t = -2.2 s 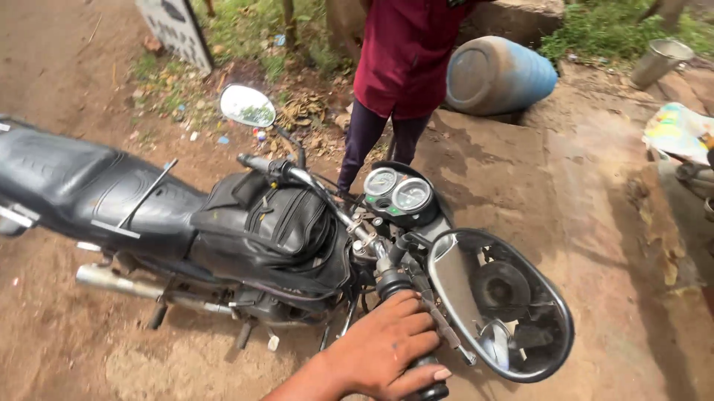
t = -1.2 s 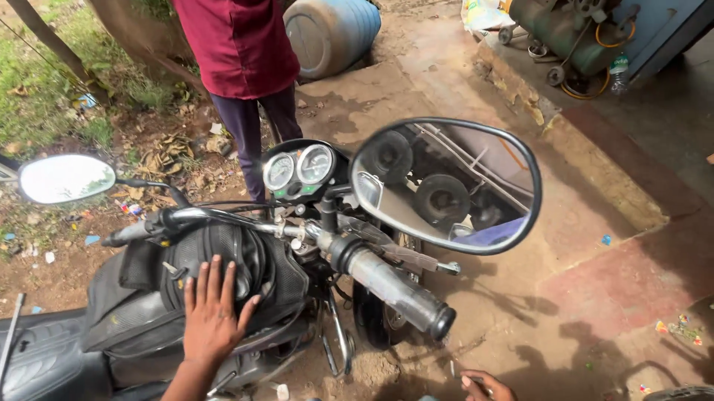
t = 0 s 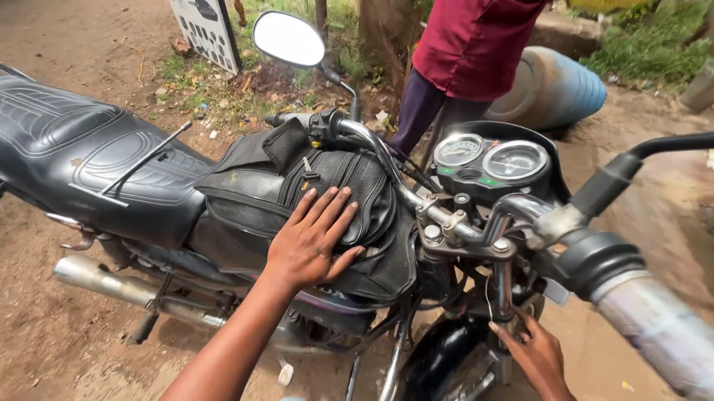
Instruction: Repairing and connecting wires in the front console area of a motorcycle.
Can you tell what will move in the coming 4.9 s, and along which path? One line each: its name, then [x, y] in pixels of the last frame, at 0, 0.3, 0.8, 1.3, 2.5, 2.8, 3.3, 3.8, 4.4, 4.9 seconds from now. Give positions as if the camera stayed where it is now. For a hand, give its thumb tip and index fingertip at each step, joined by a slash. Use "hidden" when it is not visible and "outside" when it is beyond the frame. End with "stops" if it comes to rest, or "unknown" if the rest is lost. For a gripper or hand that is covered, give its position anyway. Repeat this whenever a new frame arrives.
metal Allen key: hidden hidden hidden hidden outside [530, 400] [484, 337] [459, 302] [444, 301] hidden
left hand: [359, 251]/[352, 202] [358, 257]/[348, 213] [362, 263]/[351, 227] [364, 262]/[360, 232] [426, 331]/[426, 324] [471, 322]/[463, 302] [471, 319]/[466, 300] [467, 314]/[461, 288] [431, 282]/[461, 284] [431, 285]/[467, 285]
right hand: [496, 328]/[509, 309] [498, 323]/[510, 310] [491, 321]/[506, 311] [488, 319]/[500, 309] outside/[513, 395] outside/[529, 388] [480, 337]/[486, 328] [452, 308]/[458, 302] [446, 306]/[447, 299] [444, 305]/[446, 297]

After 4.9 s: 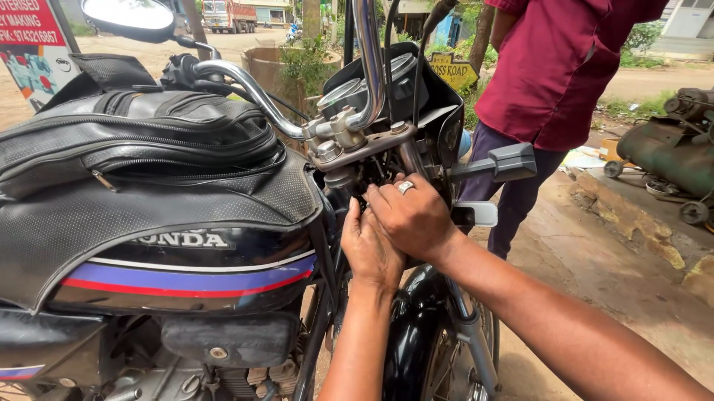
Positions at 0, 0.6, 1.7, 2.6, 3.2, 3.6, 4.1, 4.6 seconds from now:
metal Allen key: hidden hidden hidden hidden hidden [392, 182] [369, 181] [381, 184]
left hand: [353, 197]/[394, 177] [330, 203]/[384, 182] [331, 200]/[388, 178] [330, 195]/[402, 181] [328, 196]/[398, 177] [341, 190]/[393, 179] [332, 196]/[393, 179] [324, 203]/[388, 179]
right hand: [375, 202]/[373, 186] [363, 211]/[371, 208] [365, 213]/[363, 203] [378, 217]/[373, 196] [393, 209]/[392, 192] [416, 194]/[403, 185] [375, 193]/[376, 180] [360, 215]/[353, 197]

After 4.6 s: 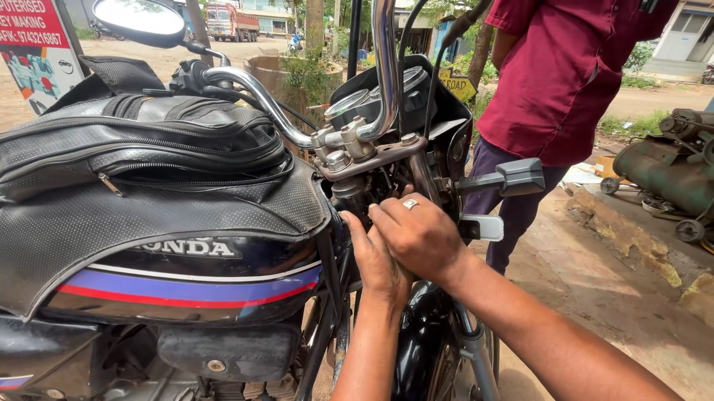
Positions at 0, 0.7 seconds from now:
metal Allen key: [401, 194] [416, 199]
left hand: [341, 211]/[406, 190] [357, 218]/[416, 195]
right hand: [379, 225]/[372, 206] [436, 207]/[440, 202]

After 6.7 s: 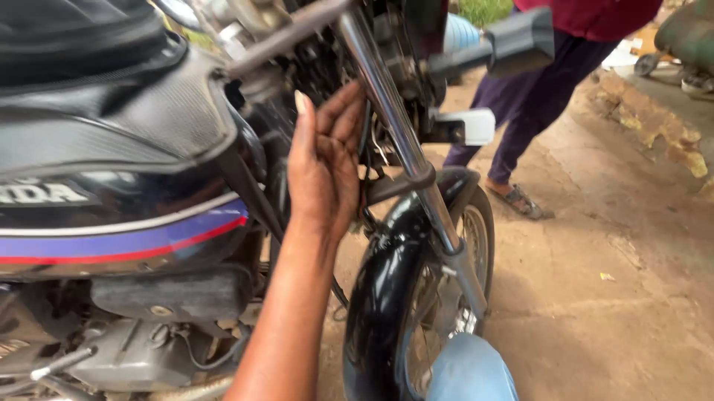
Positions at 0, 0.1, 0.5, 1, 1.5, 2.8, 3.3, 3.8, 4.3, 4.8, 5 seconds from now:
metal Allen key: hidden [379, 353] [370, 148] [293, 72] hidden hidden hidden hidden [296, 93] [271, 100] [273, 95]
left hand: [296, 100]/[357, 81] [294, 94]/[356, 76] [275, 87]/[335, 64] [260, 104]/[323, 73] [245, 111]/[322, 76] [266, 126]/[307, 83] [259, 132]/[285, 84] [278, 125]/[301, 106] [273, 114]/[325, 90] [276, 112]/[313, 85] [270, 114]/[309, 87]

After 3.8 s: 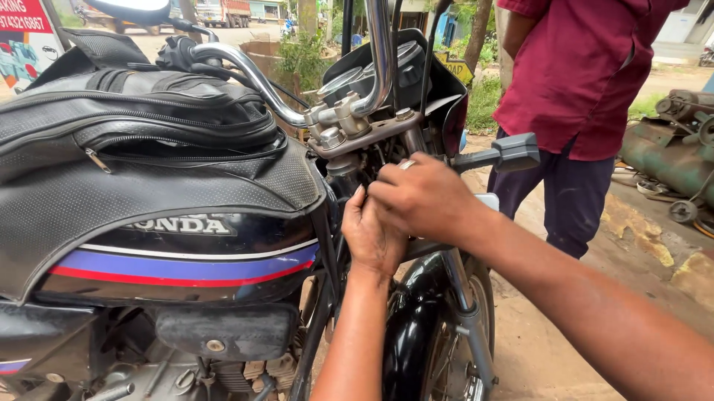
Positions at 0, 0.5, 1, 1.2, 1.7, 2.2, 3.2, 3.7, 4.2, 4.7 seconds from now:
metal Allen key: hidden [393, 169] [387, 172] [387, 169] hidden hidden [396, 168] [385, 176] [369, 163] [373, 169]
left hand: [363, 189]/[380, 178] [362, 181]/[396, 169] [365, 180]/[392, 165] [361, 181]/[391, 166] [366, 191]/[397, 164] [332, 186]/[390, 161] [334, 188]/[391, 166] [341, 181]/[398, 166] [333, 190]/[390, 169] [327, 193]/[382, 165]
right hand: [380, 210]/[386, 199] [420, 188]/[409, 175] [401, 184]/[401, 171] [398, 177]/[399, 165] [374, 197]/[363, 177] [351, 195]/[353, 185] [418, 177]/[417, 166] [408, 199]/[402, 180] [376, 191]/[373, 174] [357, 206]/[351, 188]

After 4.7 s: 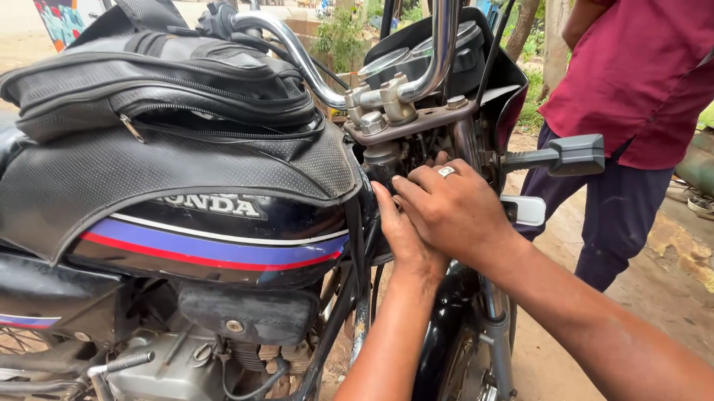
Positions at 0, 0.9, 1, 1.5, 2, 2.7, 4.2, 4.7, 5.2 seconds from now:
metal Allen key: [425, 162] [432, 175] [429, 168] [417, 153] [417, 154] [421, 164] [425, 168] [415, 158] hidden
right hand: [401, 201]/[397, 180] [449, 200]/[438, 182] [443, 185]/[436, 167] [417, 198]/[410, 173] [424, 191]/[429, 177] [440, 188]/[430, 172] [452, 194]/[442, 177] [414, 190]/[411, 174] [404, 206]/[397, 188]

